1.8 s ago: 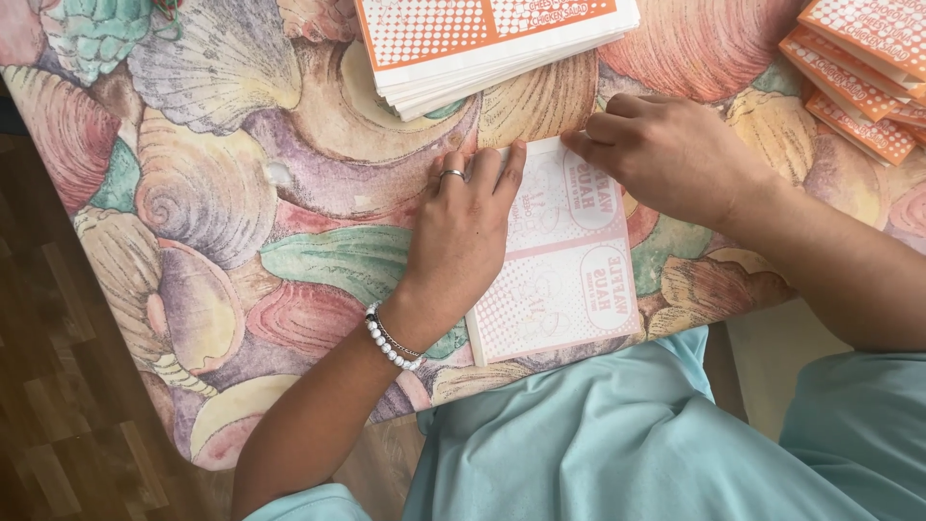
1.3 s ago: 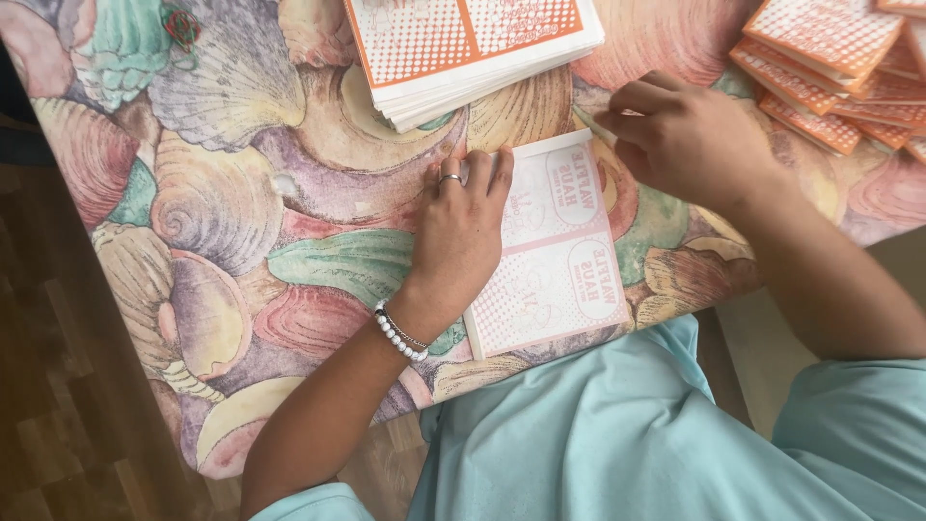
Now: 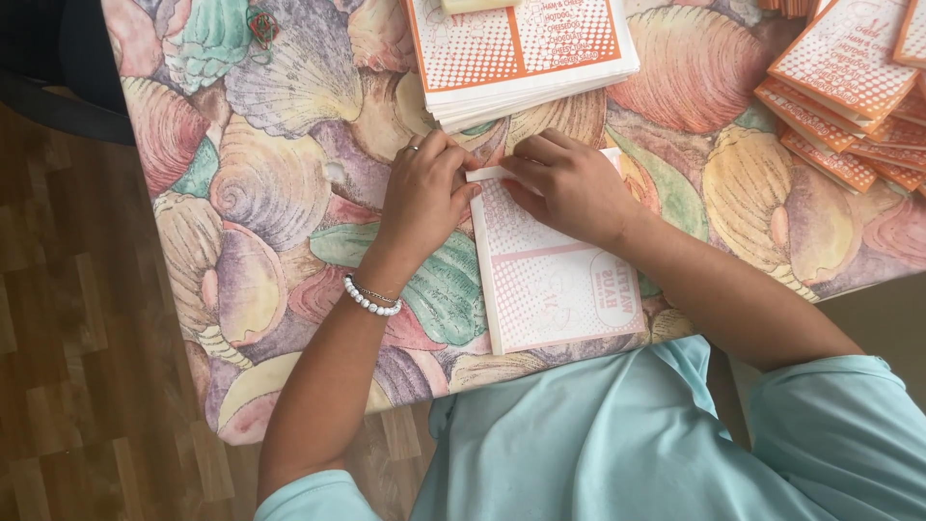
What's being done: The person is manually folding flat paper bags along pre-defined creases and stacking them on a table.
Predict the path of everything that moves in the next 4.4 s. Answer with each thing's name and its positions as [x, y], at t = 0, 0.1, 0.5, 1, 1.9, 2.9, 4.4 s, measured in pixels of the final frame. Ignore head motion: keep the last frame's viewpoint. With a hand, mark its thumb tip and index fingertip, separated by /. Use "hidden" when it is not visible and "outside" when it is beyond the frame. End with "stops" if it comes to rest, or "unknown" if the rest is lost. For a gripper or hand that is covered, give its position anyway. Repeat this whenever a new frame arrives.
orange and white Waffle Haus paper bag: [557, 253] [556, 253] [556, 252] [570, 206] [555, 174] [611, 165] [589, 191]
left hand: [478, 191]/[474, 172] [478, 190]/[475, 174] [482, 189]/[476, 176] [500, 190]/[497, 164] [456, 160]/[457, 148] [613, 162]/[588, 54] [570, 156]/[568, 152]
right hand: [514, 178]/[511, 173] [503, 179]/[498, 170] [499, 178]/[498, 177] [587, 125]/[592, 112] [620, 135]/[614, 111] [595, 169]/[634, 50] [631, 233]/[653, 176]

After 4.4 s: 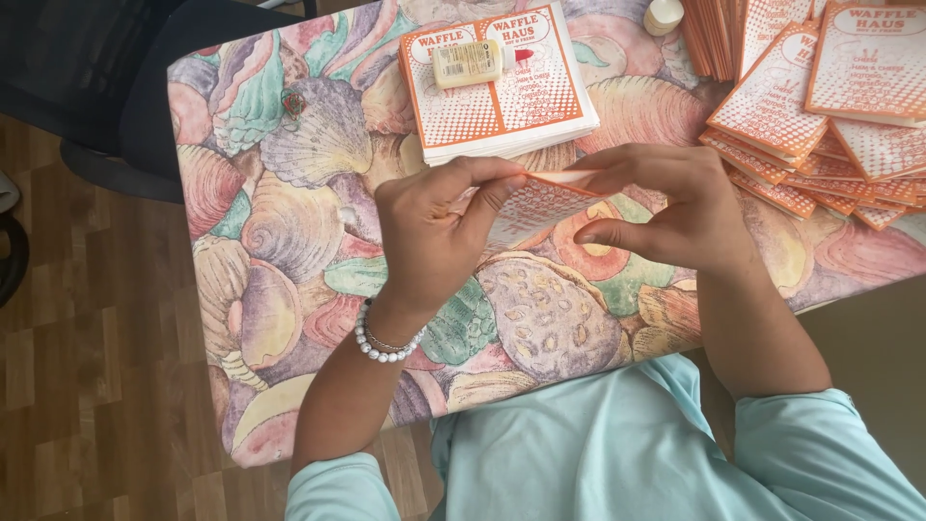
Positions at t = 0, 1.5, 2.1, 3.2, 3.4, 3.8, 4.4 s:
orange and white Waffle Haus paper bag: [538, 203] [564, 199] [544, 149] [572, 214] [577, 214] stops
left hand: [516, 173]/[515, 170] [532, 160]/[528, 162] [513, 148]/[504, 153] [526, 258]/[536, 210] stops
right hand: [579, 238]/[592, 193] [574, 161]/[605, 117] [538, 182]/[543, 187] [566, 254]/[565, 257] [572, 255]/[571, 259] [606, 261]/[609, 263] [619, 255]/[617, 252]

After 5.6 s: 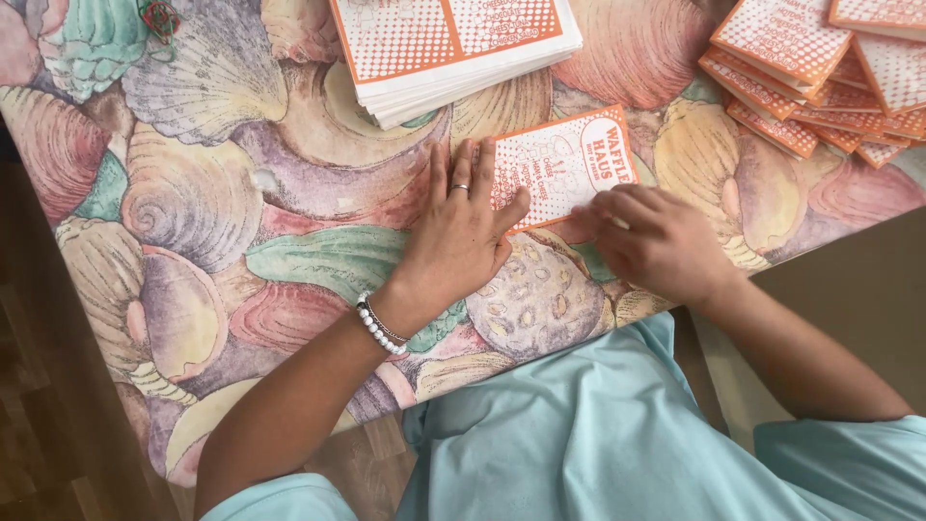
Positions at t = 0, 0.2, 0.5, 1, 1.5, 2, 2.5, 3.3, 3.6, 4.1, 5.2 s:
orange and white Waffle Haus paper bag: [553, 171] [553, 169] [550, 169] [540, 173] [562, 183] [582, 184] [640, 37] outside outside stops
orange and white Waffle Haus paper sheet: [449, 32] [449, 32] [449, 32] [449, 32] [449, 32] [449, 32] [449, 32] [449, 32] [449, 32] [449, 32] outside
left hand: [502, 233]/[522, 191] [499, 232]/[522, 193] [494, 232]/[517, 191] [495, 225]/[510, 177] [536, 144]/[520, 119] [580, 141]/[568, 150] [572, 40]/[564, 29] [465, 70]/[443, 4] [422, 103]/[412, 64] [412, 92]/[407, 76] [397, 66]/[375, 64]
right hand: [607, 222]/[589, 222] [605, 229]/[592, 231] [627, 216]/[616, 217] [583, 150]/[561, 127] [632, 144]/[617, 126] [580, 158]/[604, 135] [722, 82]/outside outside outside [418, 89]/[416, 64] [436, 55]/[423, 55]

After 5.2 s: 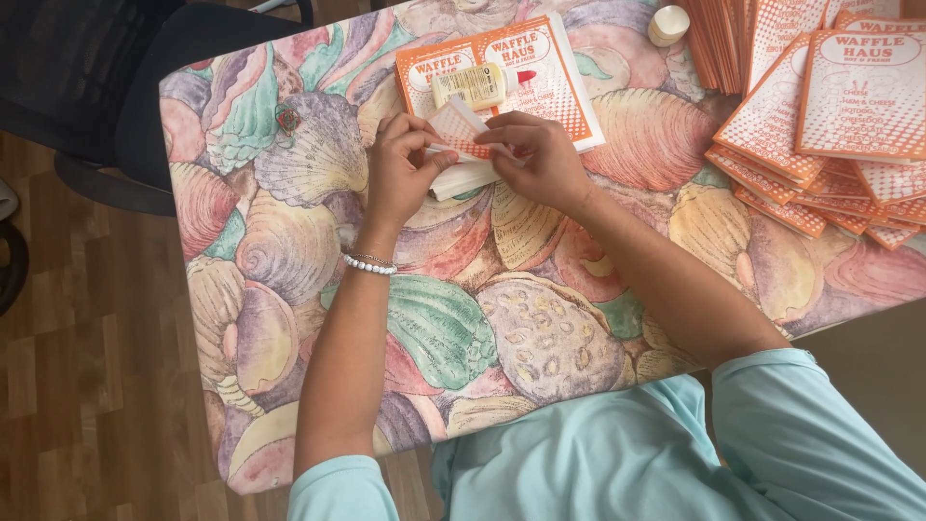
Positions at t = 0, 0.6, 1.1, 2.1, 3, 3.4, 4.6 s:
orange and white Waffle Haus paper sheet: [495, 98] [495, 97] [495, 94] [490, 102] outside [531, 89] [506, 161]
small glue bottle with red tip: [473, 85] [473, 85] [473, 85] [469, 87] [483, 75] hidden [496, 68]
left hand: [461, 155]/[445, 153] [459, 155]/[438, 154] [457, 154]/[451, 147] [448, 146]/[442, 143] outside/[421, 1] [441, 88]/[441, 86] [438, 185]/[428, 159]
right hand: [492, 148]/[482, 148] [489, 131]/[487, 137] [479, 151]/[477, 134] [476, 107]/[470, 68] [488, 105]/[486, 61] [596, 127]/outside [586, 174]/[599, 148]

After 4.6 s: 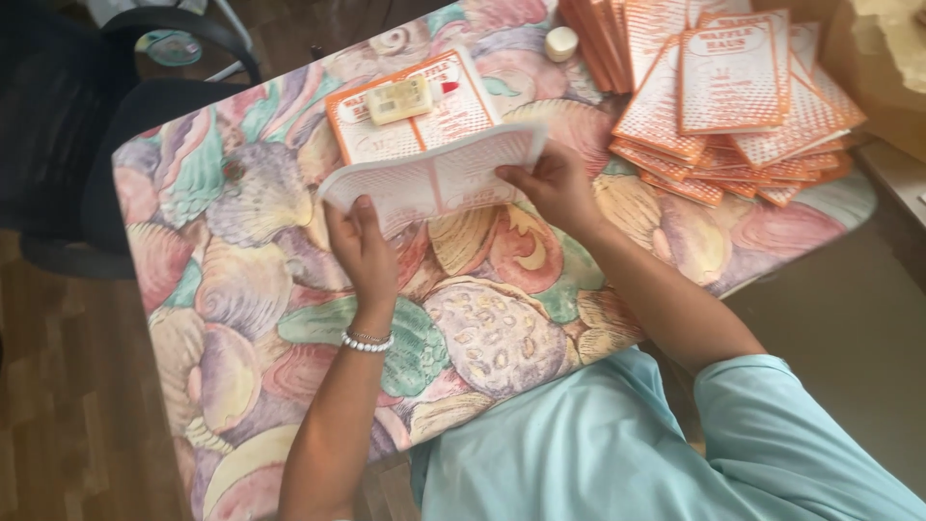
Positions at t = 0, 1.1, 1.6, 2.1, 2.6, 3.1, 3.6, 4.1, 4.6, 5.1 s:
orange and white Waffle Haus paper sheet: [434, 177] [442, 201] [438, 199] [436, 198] [414, 190] [421, 179] [427, 178] [432, 178] [430, 177] [431, 168]
left hand: [363, 203]/[352, 182] [378, 200]/[367, 178] [375, 191]/[375, 174] [373, 194]/[371, 178] [349, 210]/[346, 198] [357, 203]/[360, 195] [355, 210]/[365, 215] [357, 213]/[367, 212] [355, 204]/[366, 201] [363, 204]/[367, 196]

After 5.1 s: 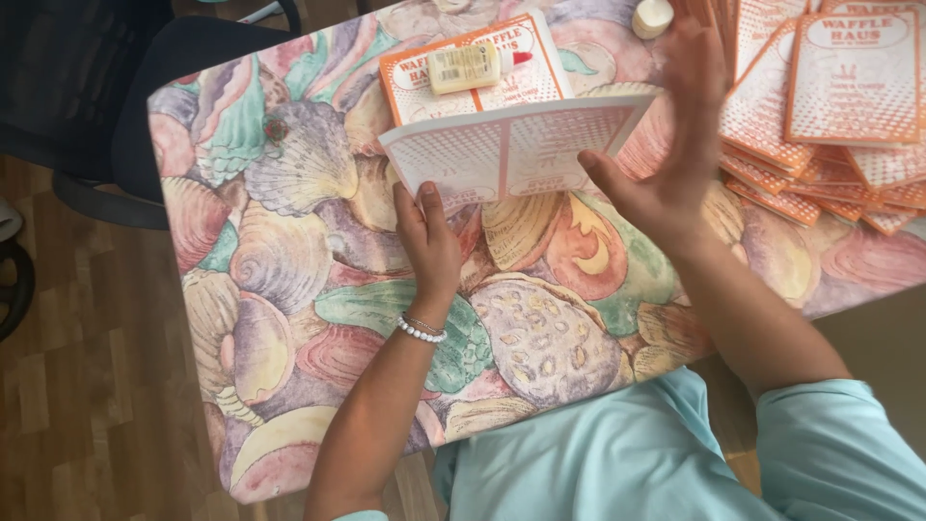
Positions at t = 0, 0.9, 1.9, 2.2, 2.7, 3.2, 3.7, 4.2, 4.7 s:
orange and white Waffle Haus paper sheet: [506, 151] [524, 299] [527, 280] [527, 275] [525, 276] [484, 239] [477, 201] stops
left hand: [427, 184]/[429, 174] [458, 313]/[467, 308] [437, 248]/[439, 244] [436, 248]/[439, 247] [435, 248]/[438, 245] [423, 232]/[432, 229] [384, 228]/[389, 214] [383, 232]/[393, 236] [389, 233]/[400, 242]
right hand: [580, 153]/[669, 49] [500, 211]/[508, 212] [487, 229]/[481, 226] [486, 224]/[479, 215] [496, 220]/[492, 216] [495, 177]/[500, 164] [544, 190]/[553, 140] stops

